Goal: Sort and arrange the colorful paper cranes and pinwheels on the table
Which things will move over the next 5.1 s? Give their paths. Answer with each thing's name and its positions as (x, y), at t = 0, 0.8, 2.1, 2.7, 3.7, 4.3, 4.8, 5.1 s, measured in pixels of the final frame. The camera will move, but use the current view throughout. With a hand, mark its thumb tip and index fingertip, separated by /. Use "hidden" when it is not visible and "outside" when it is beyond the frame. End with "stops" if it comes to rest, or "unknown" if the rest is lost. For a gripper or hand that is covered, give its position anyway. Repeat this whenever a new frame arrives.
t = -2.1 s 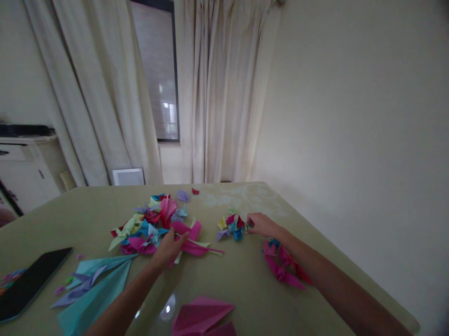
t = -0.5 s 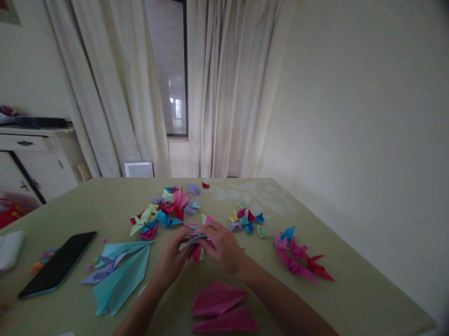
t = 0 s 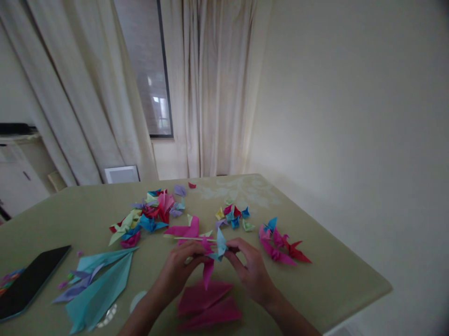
light blue paper crane: (220, 245) (280, 226) (270, 230) stops
magenta paper crane: (208, 261) (257, 249) stops
blue paper crane: (151, 224) (151, 224) (142, 220) (201, 197) (293, 244) (286, 241) (285, 245) (284, 248)
small magenta paper boat: (130, 240) (130, 240) (129, 231) (142, 226) (242, 228) (253, 242) stops
left hand: (206, 253)/(208, 255) (240, 239)/(244, 229) (133, 234)/(130, 222) (148, 224)/(148, 222) (242, 226)/(245, 228) (195, 222)/(200, 220) (140, 242)/(138, 238) (142, 244)/(144, 245)
right hand: (223, 250)/(221, 250) (284, 232)/(282, 230) (150, 232)/(147, 228) (209, 199)/(210, 193) (297, 249)/(291, 246) (290, 253)/(286, 241) (274, 248)/(273, 237) (253, 244)/(247, 234)

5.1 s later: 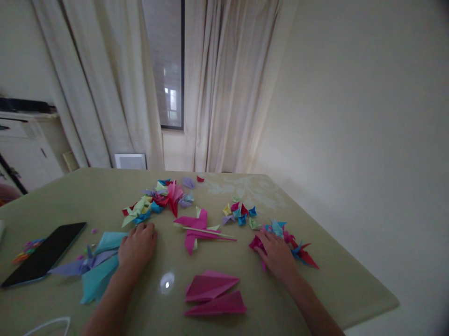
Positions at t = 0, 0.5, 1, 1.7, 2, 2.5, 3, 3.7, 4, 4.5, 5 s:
small magenta paper boat: (257, 244) (254, 240) (244, 209) stops
teal paper airplane: (111, 242) (111, 242) (107, 244) (149, 214) (183, 221) (199, 228) (203, 258) (219, 260) stops
teal paper airplane: (98, 278) (98, 278) (98, 278) (98, 278) (98, 278) (129, 267) (135, 256) (185, 226) (191, 226) (203, 237) (208, 235)
left hand: (152, 231)/(153, 232) (153, 231)/(153, 233) (143, 235)/(142, 232) (150, 219)/(152, 218) (183, 220)/(176, 223) (160, 227)/(156, 222) (145, 235)/(149, 231) (170, 218)/(166, 214) (178, 221)/(174, 221) (184, 221)/(178, 221) (186, 221)/(188, 235)
right hand: (260, 244)/(254, 234) (260, 238)/(252, 235) (248, 207)/(246, 209) (194, 206)/(192, 205) (177, 238)/(178, 212) (202, 233)/(201, 233) (204, 255)/(198, 258) (194, 245)/(200, 227) (199, 225)/(197, 223) (197, 228)/(196, 210) (210, 244)/(208, 236)

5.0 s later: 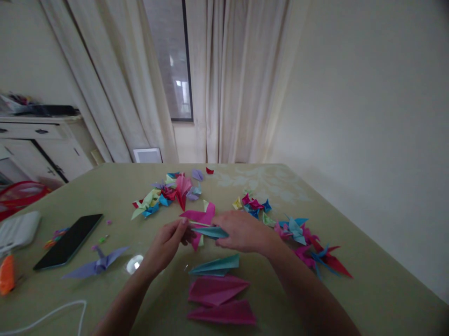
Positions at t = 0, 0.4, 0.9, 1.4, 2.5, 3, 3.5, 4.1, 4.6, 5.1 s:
teal paper airplane: (219, 266) (219, 266) (222, 283) (225, 281) stops
teal paper airplane: (212, 232) (206, 261) (202, 268) (211, 263) stops
lavender paper crane: (98, 265) (98, 265) (142, 249) (184, 234) (246, 216) (259, 217) (285, 229) (280, 223) stops
light green paper crane: hidden (141, 206) (141, 206) (141, 206) (141, 206) (150, 204) (147, 208) (172, 218) (188, 220) (293, 243)
small blue paper boat: hidden hidden hidden hidden hidden hidden (155, 215) (187, 221) (243, 179) (266, 172)
left hand: (187, 218)/(192, 231) (141, 228)/(135, 225) (141, 234)/(151, 233) (182, 221)/(178, 220) (155, 210)/(144, 197) (153, 207)/(147, 201) (156, 206)/(149, 199) (181, 216)/(180, 207) (199, 220)/(198, 215) (270, 234)/(279, 219)
right hand: (215, 242)/(213, 233) (212, 267)/(206, 255) (200, 282)/(202, 260) (179, 251)/(188, 222) (256, 222)/(248, 216) (264, 219)/(258, 219) (279, 208)/(270, 206) (184, 233)/(183, 216) (238, 185)/(243, 177) (263, 177)/(268, 172)

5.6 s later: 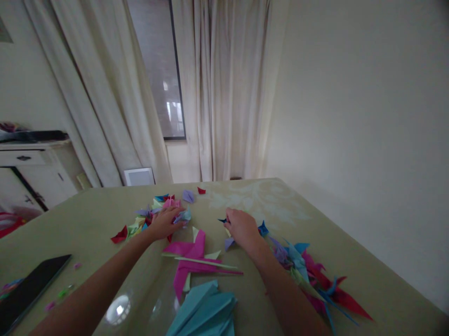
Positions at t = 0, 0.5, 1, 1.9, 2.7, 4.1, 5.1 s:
pale blue paper crane: (185, 216) (176, 223) (195, 228) (291, 260) stops
lavender paper crane: (178, 221) (169, 241) (171, 232) (173, 217) (223, 207) (235, 234) (259, 301)
red paper airplane: (167, 231) (167, 231) (167, 231) (167, 231) (167, 231) (164, 218) (158, 197)
left hand: (182, 222)/(184, 212) (174, 221)/(171, 229) (185, 225)/(188, 223) (167, 217)/(172, 214) (166, 221)/(172, 218) (152, 219)/(159, 210) (139, 202)/(145, 195)
right hand: (226, 225)/(227, 221) (212, 227)/(213, 218) (198, 222)/(196, 223) (290, 243)/(289, 236) (227, 207)/(225, 208) (255, 212)/(254, 212) (276, 290)/(275, 296)

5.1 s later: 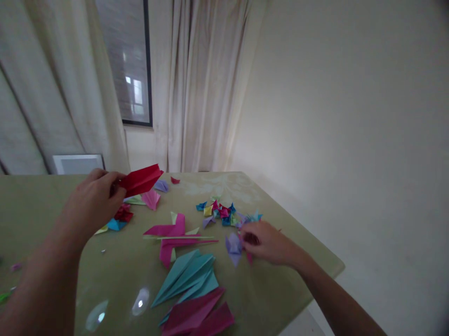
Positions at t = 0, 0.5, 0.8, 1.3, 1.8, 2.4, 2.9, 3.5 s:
lavender paper crane: (234, 246) (258, 253) (255, 256) stops
red paper airplane: (141, 180) (152, 188) (176, 196) (188, 223) (196, 287) stops
small red paper boat: hidden hidden hidden hidden (126, 220) (163, 198) (197, 189) hidden
left hand: (123, 184)/(125, 178) (135, 184)/(137, 188) (163, 190)/(162, 198) (163, 198)/(170, 203) (124, 225)/(127, 218) (160, 197)/(159, 196) (152, 203)/(151, 200) (125, 222)/(131, 224)
right hand: (244, 240)/(244, 243) (271, 258)/(264, 250) (247, 239)/(244, 233) (206, 223)/(202, 225) (191, 262)/(191, 255) (168, 208)/(169, 190) (195, 195)/(194, 191) (201, 193)/(199, 186)

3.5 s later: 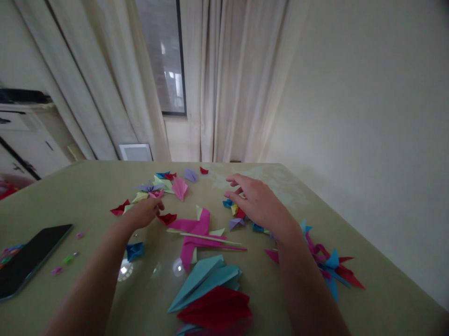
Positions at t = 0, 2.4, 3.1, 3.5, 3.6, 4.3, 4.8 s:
small yellow paper boat: (129, 209) (139, 218) (194, 215) (199, 204) (215, 191) (228, 214) (228, 214)
small light green origami piece: hidden hidden hidden hidden hidden (154, 200) (170, 205)
left hand: (156, 210)/(162, 211) (141, 218)/(136, 218) (192, 215)/(192, 216) (181, 199)/(182, 201) (168, 195)/(170, 195) (154, 204)/(153, 200) (172, 208)/(173, 203)
right hand: (226, 193)/(225, 183) (274, 220)/(267, 218) (190, 210)/(189, 204) (212, 198)/(209, 198) (228, 192)/(225, 192) (236, 202)/(234, 197) (222, 219)/(222, 211)

